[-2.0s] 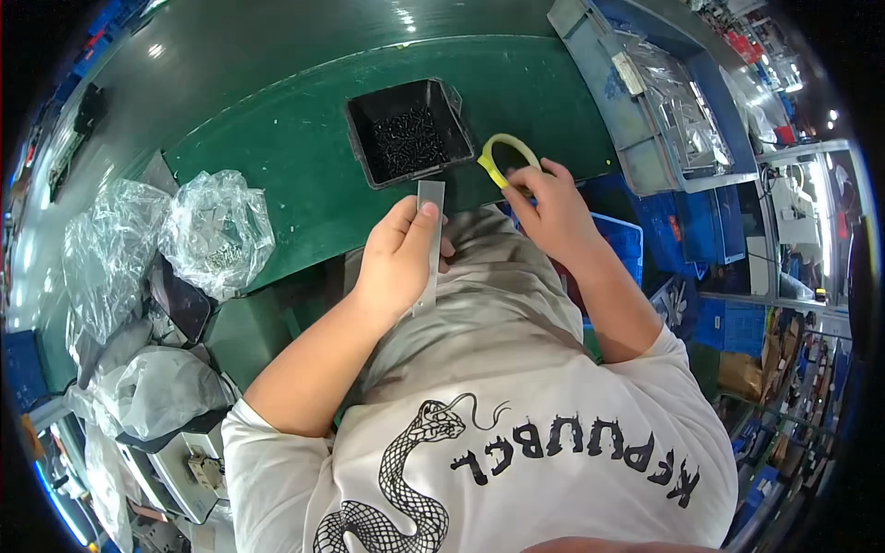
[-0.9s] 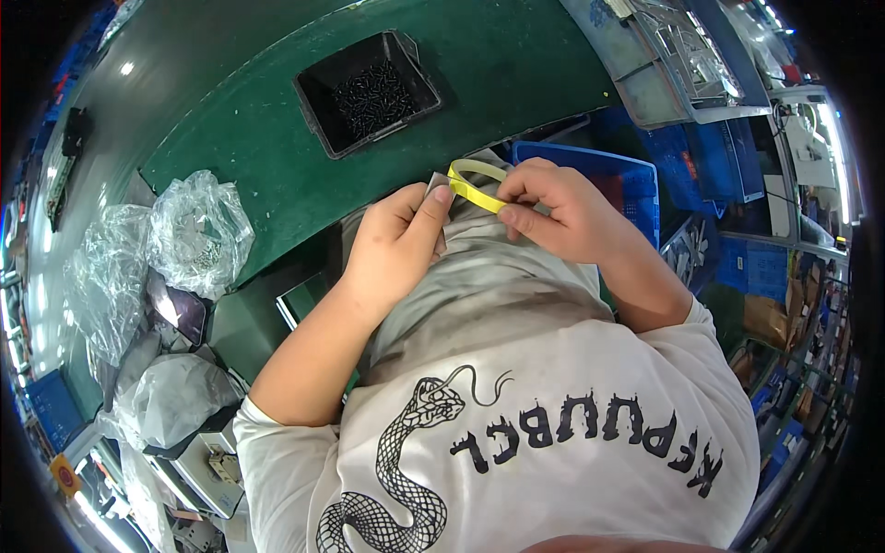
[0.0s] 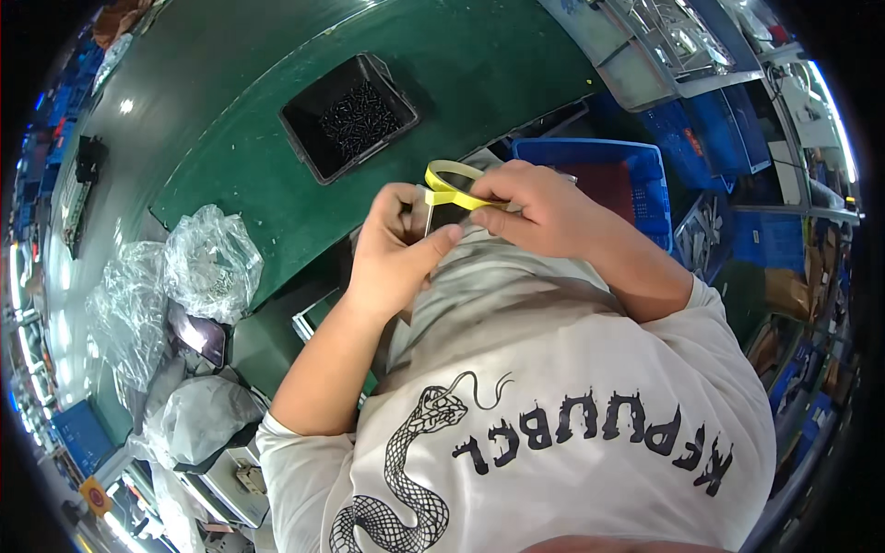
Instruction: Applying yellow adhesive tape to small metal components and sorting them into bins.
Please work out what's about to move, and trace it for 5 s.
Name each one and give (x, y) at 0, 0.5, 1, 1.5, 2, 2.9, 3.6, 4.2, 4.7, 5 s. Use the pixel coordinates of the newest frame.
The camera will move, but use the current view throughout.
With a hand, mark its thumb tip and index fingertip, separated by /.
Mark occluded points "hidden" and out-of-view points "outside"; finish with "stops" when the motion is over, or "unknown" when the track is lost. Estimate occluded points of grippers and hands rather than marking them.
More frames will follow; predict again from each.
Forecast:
yellow tape roll: (460, 184) (470, 182) (471, 186) (472, 189) (476, 194) (476, 186) (473, 178) (483, 123) (436, 62) (449, 73)
flat metal strip: (426, 229) (413, 225) (417, 230) (416, 240) (413, 236) (409, 229) (414, 236) (424, 218) (399, 149) (394, 149)
left hand: (448, 219)/(435, 210) (418, 203)/(430, 194) (415, 204)/(433, 200) (442, 225)/(428, 222) (444, 228)/(411, 201) (414, 205)/(413, 173) (403, 199)/(428, 188) (409, 151)/(423, 157) (370, 73)/(369, 96) (360, 83)/(367, 103)
right hand: (480, 220)/(481, 208) (482, 223)/(471, 198) (481, 223)/(467, 198) (484, 227)/(471, 202) (484, 224)/(471, 206) (484, 222)/(470, 199) (484, 212)/(471, 191) (503, 177)/(456, 163) (429, 87)/(408, 83) (438, 107)/(421, 97)

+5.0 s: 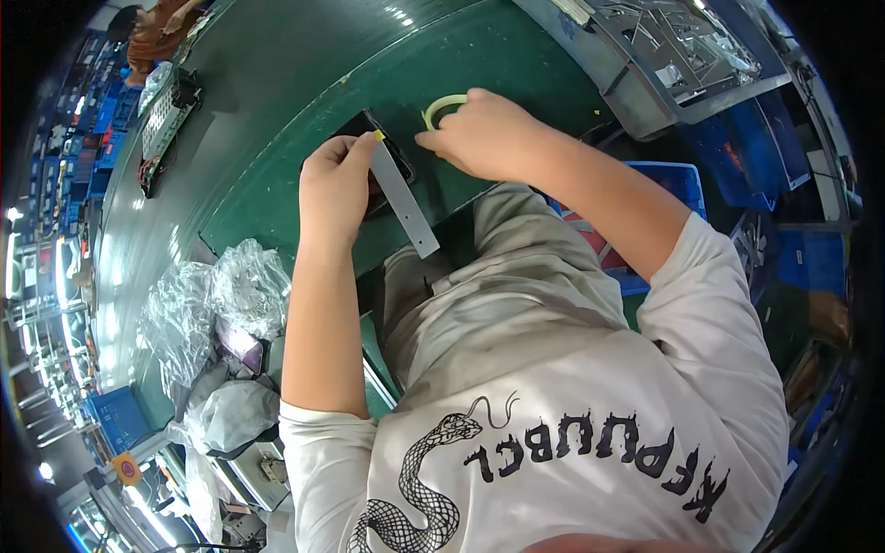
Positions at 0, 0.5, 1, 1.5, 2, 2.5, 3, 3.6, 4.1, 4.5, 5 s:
yellow tape roll: (452, 118) (452, 126) (452, 126) (452, 126) (452, 126) (452, 126) (452, 126) (468, 137) (467, 251) (452, 267) (460, 261)
flat metal strip: (402, 196) (394, 270) (501, 279) hidden hidden hidden hidden hidden hidden hidden hidden
flat metal strip: hidden hidden hidden hidden (649, 44) outside (402, 267) (397, 251) (380, 270) (394, 281) (402, 288)
left hand: (367, 137)/(377, 154) (350, 190)/(367, 207) (486, 234)/(513, 225) (430, 264)/(413, 209) (444, 268)/(434, 223) (458, 274)/(463, 254) (390, 242)/(406, 244) (409, 242)/(412, 236) (441, 292)/(427, 270) (458, 306)/(430, 276) (459, 306)/(428, 270)
right hand: (446, 151)/(431, 141) (446, 269)/(434, 239) (489, 319)/(487, 310) (705, 128)/(713, 113) (654, 26)/(655, 21) unknown

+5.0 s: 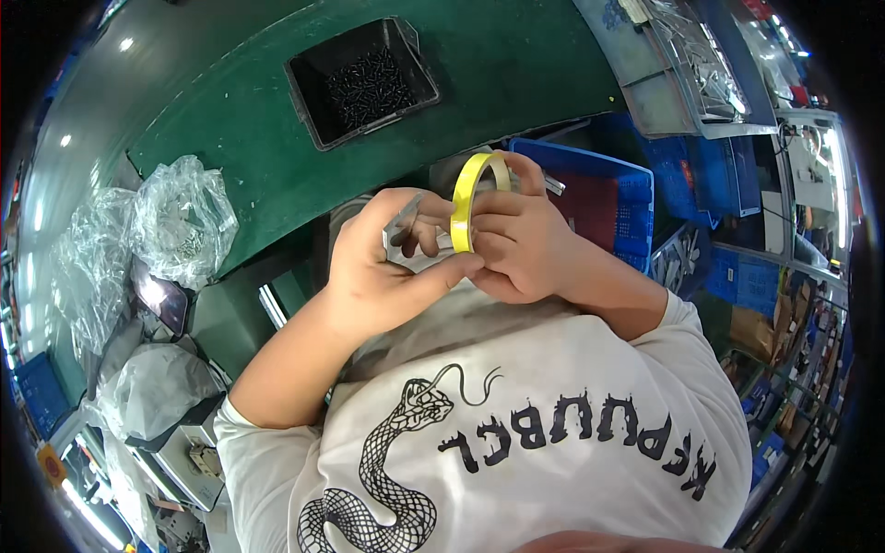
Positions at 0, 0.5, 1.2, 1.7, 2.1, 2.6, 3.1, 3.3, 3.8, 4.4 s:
flat metal strip: (401, 229) (411, 240) (393, 223) (383, 234) (384, 241) (371, 242) (368, 248) (371, 249) (389, 280) (374, 283)
left hand: (466, 260)/(445, 210) (465, 257)/(445, 222) (456, 233)/(441, 212) (451, 231)/(438, 223) (453, 236)/(438, 235) (446, 232)/(429, 218) (445, 234)/(429, 227) (444, 232)/(427, 222) (451, 257)/(436, 245) (433, 242)/(428, 223)
right hand: (463, 267)/(472, 252) (469, 265)/(498, 252) (475, 259)/(503, 252) (468, 257)/(499, 251) (461, 264)/(494, 259) (462, 260)/(493, 253) (460, 264)/(492, 258) (461, 265)/(492, 256) (454, 266)/(494, 259) (466, 267)/(516, 259)

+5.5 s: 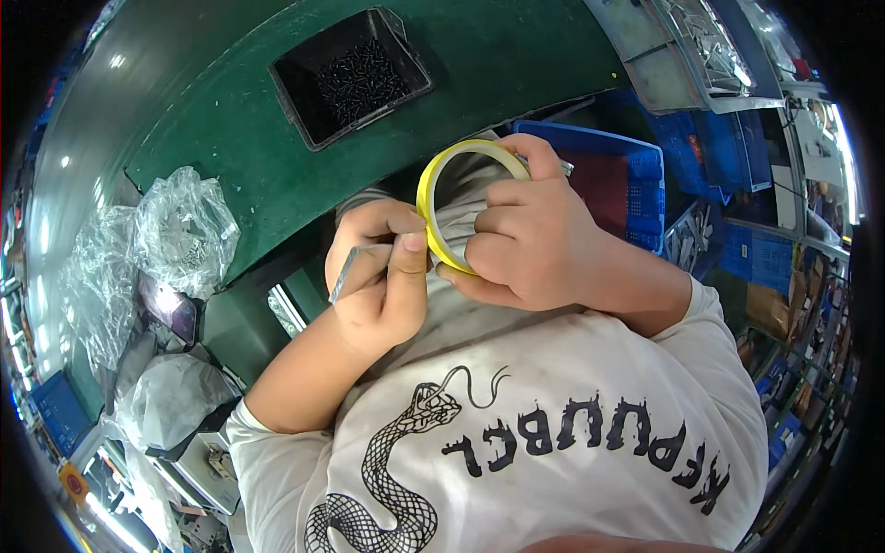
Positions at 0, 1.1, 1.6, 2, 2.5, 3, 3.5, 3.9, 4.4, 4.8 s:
yellow tape roll: (474, 206) (489, 217) (500, 206) (507, 204) (501, 207) (494, 213) (489, 213) (496, 164) (498, 162) (491, 176)
flat metal strip: (361, 271) (392, 267) (396, 280) (408, 277) (419, 278) (434, 285) (426, 282) (439, 267) (422, 228) (434, 231)
left hand: (415, 231)/(407, 243) (431, 235)/(432, 227) (449, 251)/(455, 241) (443, 233)/(448, 210) (433, 234)/(443, 210) (446, 252)/(437, 222) (445, 253)/(434, 232) (450, 256)/(447, 238) (438, 233)/(429, 220) (440, 236)/(433, 222)
right hand: (452, 266)/(492, 259) (469, 275)/(504, 266) (482, 265)/(521, 258) (488, 257)/(527, 249) (489, 258)/(527, 251) (487, 264)/(520, 257) (483, 266)/(516, 257) (482, 221)/(457, 194) (481, 214)/(457, 191) (477, 219)/(458, 201)

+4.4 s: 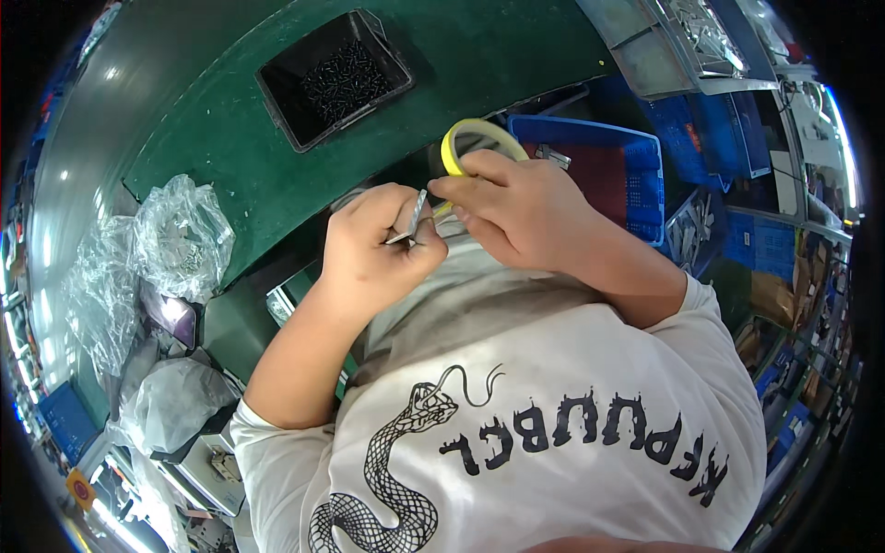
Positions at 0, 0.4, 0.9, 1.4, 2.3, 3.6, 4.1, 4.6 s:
yellow tape roll: (484, 155) (479, 169) (467, 169) (483, 176) (490, 171) (479, 157) (485, 156) (476, 158)
flat metal strip: (411, 224) (423, 227) (388, 195) (424, 193) (428, 195) (408, 194) (412, 204) (420, 219)
left hand: (427, 228)/(417, 216) (430, 232)/(422, 218) (398, 207)/(409, 196) (427, 195)/(430, 199) (436, 204)/(437, 199) (409, 186)/(408, 136) (411, 181)/(415, 141) (425, 181)/(431, 192)
right hand: (469, 208)/(444, 186) (467, 213)/(445, 196) (460, 195)/(455, 182) (462, 178)/(461, 180) (457, 173)/(461, 172) (473, 186)/(451, 162) (485, 181)/(458, 156) (477, 184)/(456, 166)

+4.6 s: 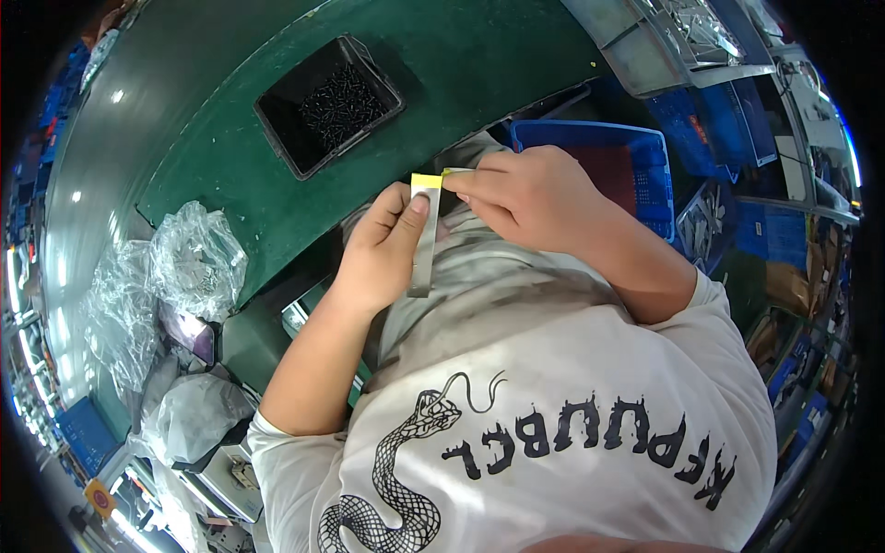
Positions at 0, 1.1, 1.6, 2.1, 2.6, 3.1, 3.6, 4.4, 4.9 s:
yellow tape roll: (467, 176) (474, 170) (474, 173) (472, 98) (424, 56) (452, 69) stops
flat metal strip: (422, 235) (395, 219) (396, 232) (394, 201) (380, 139) (335, 206) (459, 238) hidden hidden
left hand: (424, 198)/(431, 208) (392, 189)/(415, 190) (397, 194)/(419, 203) (382, 123)/(390, 164) (354, 60)/(356, 94) (283, 144)/(321, 164) (479, 220)/(488, 232) (441, 233)/(424, 185) (454, 237)/(442, 199)
right hand: (475, 198)/(453, 182) (484, 191)/(455, 167) (476, 197)/(445, 177) (475, 135)/(429, 120) (418, 70)/(390, 63) (456, 146)/(434, 108) (476, 284)/(468, 264) (686, 35)/(688, 26) (674, 37)/(673, 34)

